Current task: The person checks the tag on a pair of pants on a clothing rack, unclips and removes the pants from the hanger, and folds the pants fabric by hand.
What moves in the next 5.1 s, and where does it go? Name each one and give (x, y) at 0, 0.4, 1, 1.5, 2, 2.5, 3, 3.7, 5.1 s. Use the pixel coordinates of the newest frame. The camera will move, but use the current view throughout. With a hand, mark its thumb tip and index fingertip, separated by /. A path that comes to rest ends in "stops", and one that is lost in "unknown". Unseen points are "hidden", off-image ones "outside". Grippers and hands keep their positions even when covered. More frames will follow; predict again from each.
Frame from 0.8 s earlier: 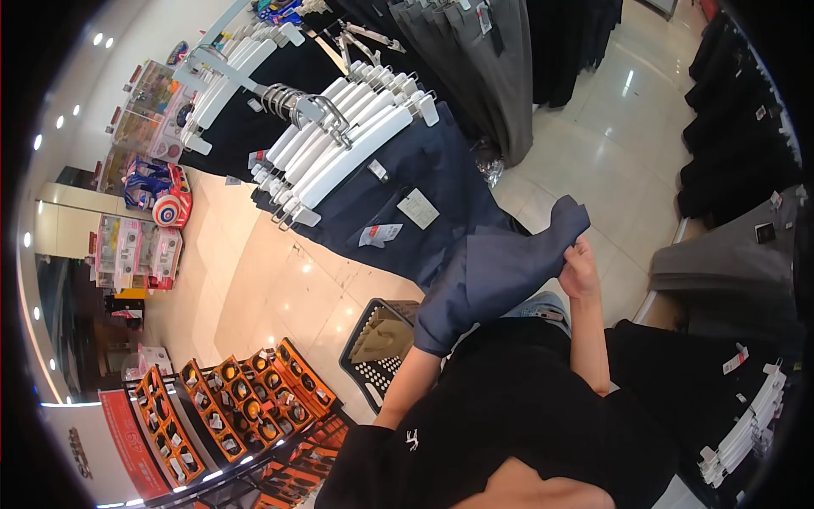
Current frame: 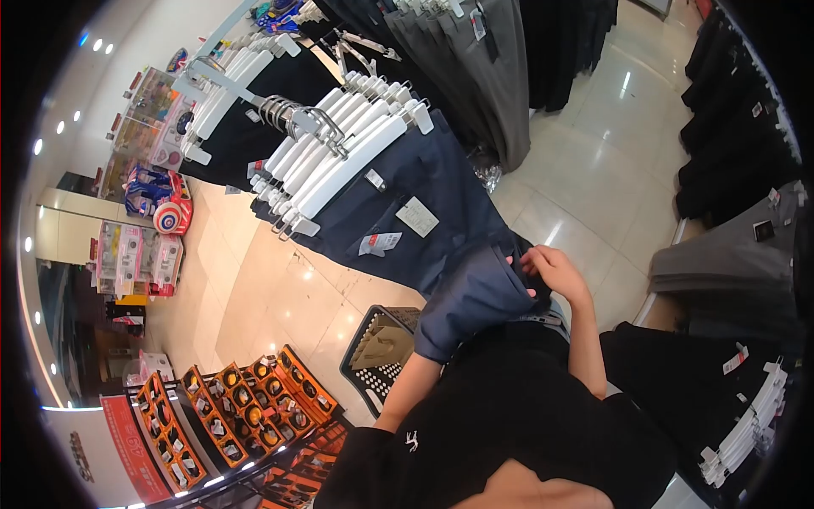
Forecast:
left hand: (528, 301)/(522, 271) (507, 301)/(506, 275) (438, 275)/(463, 262) (428, 284)/(431, 265) (422, 287)/(438, 272) (421, 286)/(438, 272) (443, 289)/(444, 268) (433, 279)/(436, 258) (460, 302)/(431, 257)
right hand: (531, 250)/(526, 263) (512, 265)/(495, 274) (532, 282)/(520, 262) (540, 253)/(528, 246) (553, 247)/(533, 238) (550, 260)/(534, 241) (552, 245)/(539, 229) (560, 241)/(547, 223) (563, 249)/(556, 225)

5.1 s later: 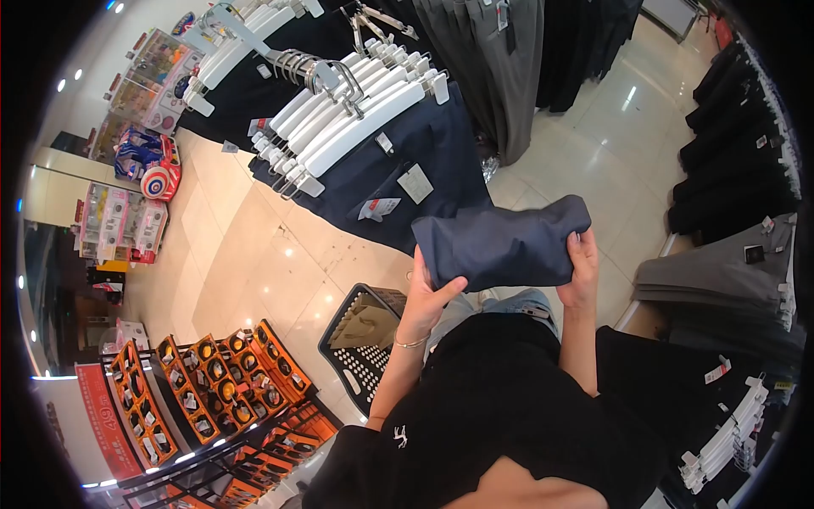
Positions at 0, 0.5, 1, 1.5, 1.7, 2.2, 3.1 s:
left hand: (466, 278)/(438, 230) (445, 262)/(405, 222) (469, 276)/(478, 262) (453, 267)/(457, 275) (445, 270)/(442, 265) (451, 287)/(443, 264) (434, 273)/(426, 246)
right hand: (573, 235)/(567, 211) (577, 236)/(568, 217) (567, 241)/(552, 215) (584, 235)/(575, 224) (593, 239)/(582, 231) (512, 267)/(498, 266) (560, 237)/(546, 233)

